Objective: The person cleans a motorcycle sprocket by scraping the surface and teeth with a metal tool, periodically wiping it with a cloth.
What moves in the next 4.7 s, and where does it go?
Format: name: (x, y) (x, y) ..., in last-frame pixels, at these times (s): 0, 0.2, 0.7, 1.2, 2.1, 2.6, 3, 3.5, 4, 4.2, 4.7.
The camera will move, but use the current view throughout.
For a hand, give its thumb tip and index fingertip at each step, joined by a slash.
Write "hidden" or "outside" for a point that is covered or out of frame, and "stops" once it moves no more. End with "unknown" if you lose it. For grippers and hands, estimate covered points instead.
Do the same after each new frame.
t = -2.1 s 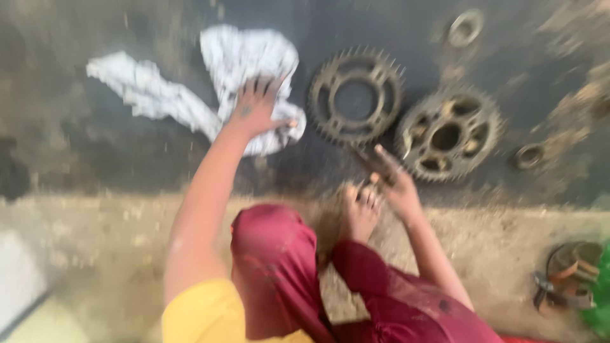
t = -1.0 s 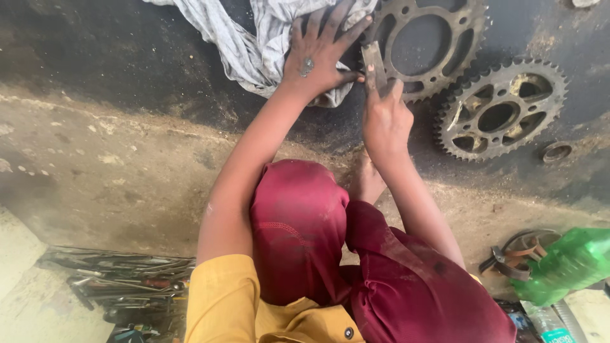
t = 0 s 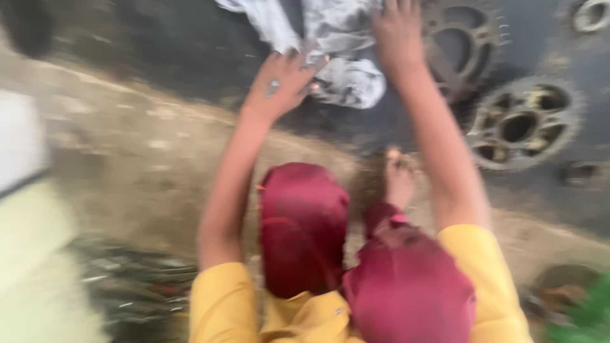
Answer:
light grey cloth rag: (319, 43) (293, 69) (275, 61) (305, 80) (297, 100) (294, 93) (295, 90) (296, 89) (306, 92) (300, 81) (299, 76)
flat metal scraper: (443, 70) (443, 70) (443, 70) (443, 70) (443, 70) (418, 84) (412, 82) (404, 77) (406, 80) (395, 78) (364, 73)
left hand: (311, 89)/(323, 66) (308, 67)/(312, 51) (301, 82)/(297, 70) (300, 101)/(306, 77) (329, 146)/(334, 137) (355, 114)/(354, 74) (359, 108)/(358, 77) (356, 120)/(353, 94) (353, 99)/(372, 59) (345, 108)/(356, 75) (351, 107)/(347, 88)
right hand: (385, 46)/(388, 30) (345, 100)/(343, 75) (297, 57)/(297, 39) (323, 96)/(323, 61) (355, 108)/(351, 90) (401, 109)/(421, 84) (408, 117)/(423, 88) (406, 115)/(426, 89) (427, 93)/(430, 87) (427, 77)/(417, 62) (385, 109)/(372, 90)

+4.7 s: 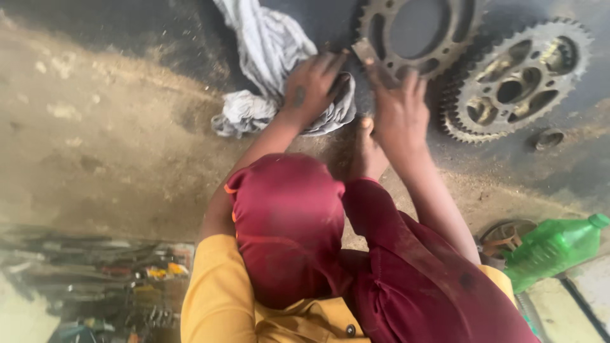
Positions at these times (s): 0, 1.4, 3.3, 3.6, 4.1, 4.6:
light grey cloth rag: (276, 67) (249, 76) (158, 80) stops
flat metal scraper: (375, 65) (365, 34) (393, 17) (369, 6) hidden hidden
left hand: (347, 78)/(344, 52) (352, 62)/(349, 35) (352, 61)/(366, 49) (356, 49)/(372, 39) (365, 61)/(381, 41) (376, 99)/(389, 87)
right hand: (390, 84)/(377, 58) (380, 62)/(379, 28) (401, 51)/(405, 3) (383, 34)/outside (392, 47)/(385, 8) (394, 82)/(398, 55)

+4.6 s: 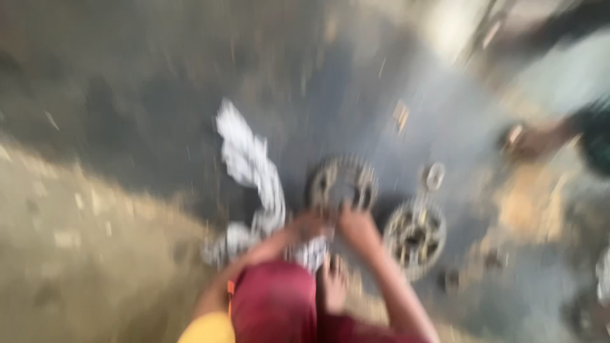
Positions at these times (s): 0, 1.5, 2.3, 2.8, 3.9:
flat metal scraper: hidden (343, 203) (340, 195) (334, 192) (327, 193)
left hand: (330, 235)/(338, 226) (333, 236)/(338, 224) (328, 222)/(337, 211) (331, 219)/(335, 213) (339, 241)/(339, 218)
right hand: (345, 219)/(346, 204) (343, 222)/(345, 203) (339, 211)/(340, 192) (341, 209)/(337, 192) (342, 209)/(328, 196)

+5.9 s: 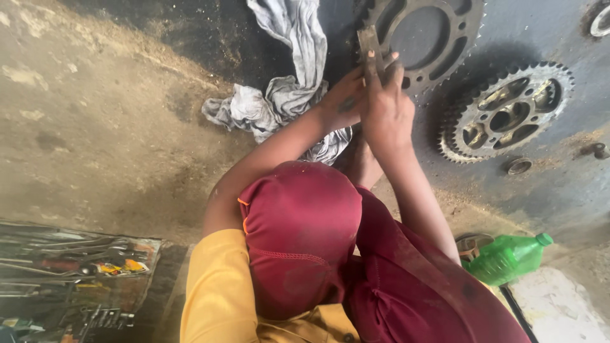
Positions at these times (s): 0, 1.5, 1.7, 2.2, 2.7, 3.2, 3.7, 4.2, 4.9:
light grey cloth rag: (291, 93) (291, 93) (291, 93) (293, 100) (304, 111) (311, 97) (296, 92) stops
flat metal scraper: (371, 52) (380, 46) (377, 28) (432, 6) (404, 94) (423, 76) (398, 75) (390, 61) (390, 39)
flat open-centred sprocket: (420, 36) (420, 36) (420, 36) (423, 19) (422, 42) (437, 9) stops
left hand: (373, 83)/(391, 58) (375, 113)/(382, 87) (379, 109)/(390, 83) (366, 63)/(380, 51) (389, 113)/(406, 100) (339, 90)/(348, 70) (367, 126)/(393, 102) (377, 127)/(394, 107) (381, 121)/(397, 93)
right hand: (372, 87)/(373, 52) (384, 84)/(382, 49) (376, 69)/(380, 27) (419, 32)/(424, 9) (412, 125)/(408, 102) (415, 111)/(428, 81) (410, 98)/(399, 73) (400, 89)/(395, 62) (388, 67)/(399, 35)

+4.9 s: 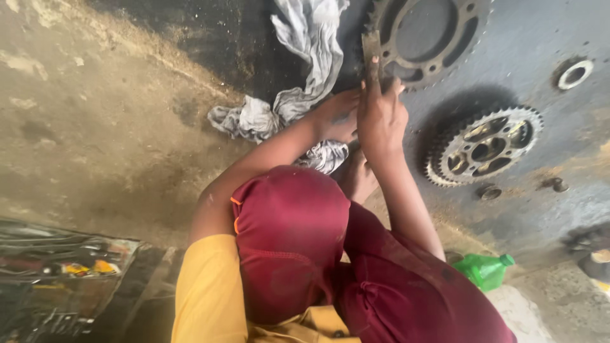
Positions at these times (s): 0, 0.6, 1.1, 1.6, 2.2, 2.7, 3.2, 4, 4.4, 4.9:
flat metal scraper: (373, 57) (378, 30) (389, 28) (378, 42) (366, 58) (366, 54) (367, 35) (369, 89) (359, 84) (369, 72)
flat open-centred sprocket: (426, 29) (426, 29) (426, 29) (417, 34) (406, 40) (402, 44) stops
left hand: (360, 131)/(374, 106) (364, 129)/(378, 108) (368, 130)/(386, 105) unknown
right hand: (371, 82)/(381, 54) (373, 58)/(386, 25) (385, 43)/(392, 16) (388, 37)/(390, 23) (367, 83)/(372, 59) (368, 82)/(372, 51) (363, 68)/(374, 33) (367, 112)/(369, 89) (362, 103)/(362, 81) (369, 100)/(370, 76)

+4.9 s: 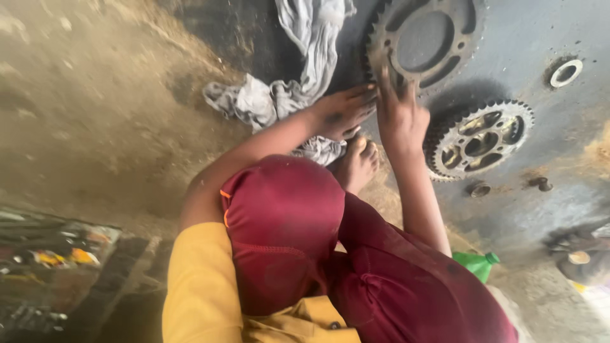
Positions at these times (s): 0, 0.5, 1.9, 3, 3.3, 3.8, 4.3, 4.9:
light grey cloth rag: (297, 93) (297, 93) (297, 93) (309, 102) stops
flat metal scraper: (381, 67) (380, 45) (398, 30) (424, 37) (433, 39) (422, 74) (430, 41) outside
flat open-centred sprocket: (425, 41) (425, 41) (425, 41) (425, 43) (427, 50) (421, 57) (427, 71) (427, 71)
left hand: (353, 130)/(371, 104) (353, 126)/(371, 104) (380, 94)/(387, 85) (342, 58)/(365, 47) (349, 61)/(361, 61) (365, 82)/(377, 76) outside outside
right hand: (380, 95)/(382, 71) (380, 74)/(388, 44) (391, 49)/(403, 20) (417, 41)/(422, 29) (422, 67)/(437, 35) (415, 82)/(422, 63) (429, 60)/(457, 22) (447, 33)/(462, 3)

